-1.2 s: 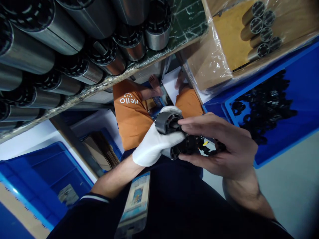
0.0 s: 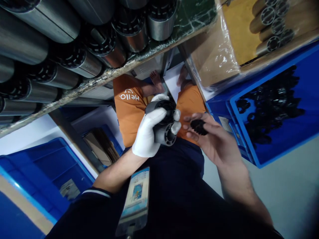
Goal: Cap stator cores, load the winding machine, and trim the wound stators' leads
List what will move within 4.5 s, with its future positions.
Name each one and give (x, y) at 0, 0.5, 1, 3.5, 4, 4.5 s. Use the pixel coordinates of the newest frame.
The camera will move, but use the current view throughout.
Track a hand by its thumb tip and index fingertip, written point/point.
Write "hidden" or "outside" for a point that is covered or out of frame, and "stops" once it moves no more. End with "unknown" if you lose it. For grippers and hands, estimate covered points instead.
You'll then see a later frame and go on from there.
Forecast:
black plastic end cap: (198, 126) (197, 133) (177, 133) hidden hidden hidden
left hand: (169, 108)/(165, 100) (136, 90)/(165, 95) (130, 93)/(159, 95) unknown
right hand: (206, 117)/(195, 116) (200, 140)/(207, 127) (173, 149)/(185, 143) unknown

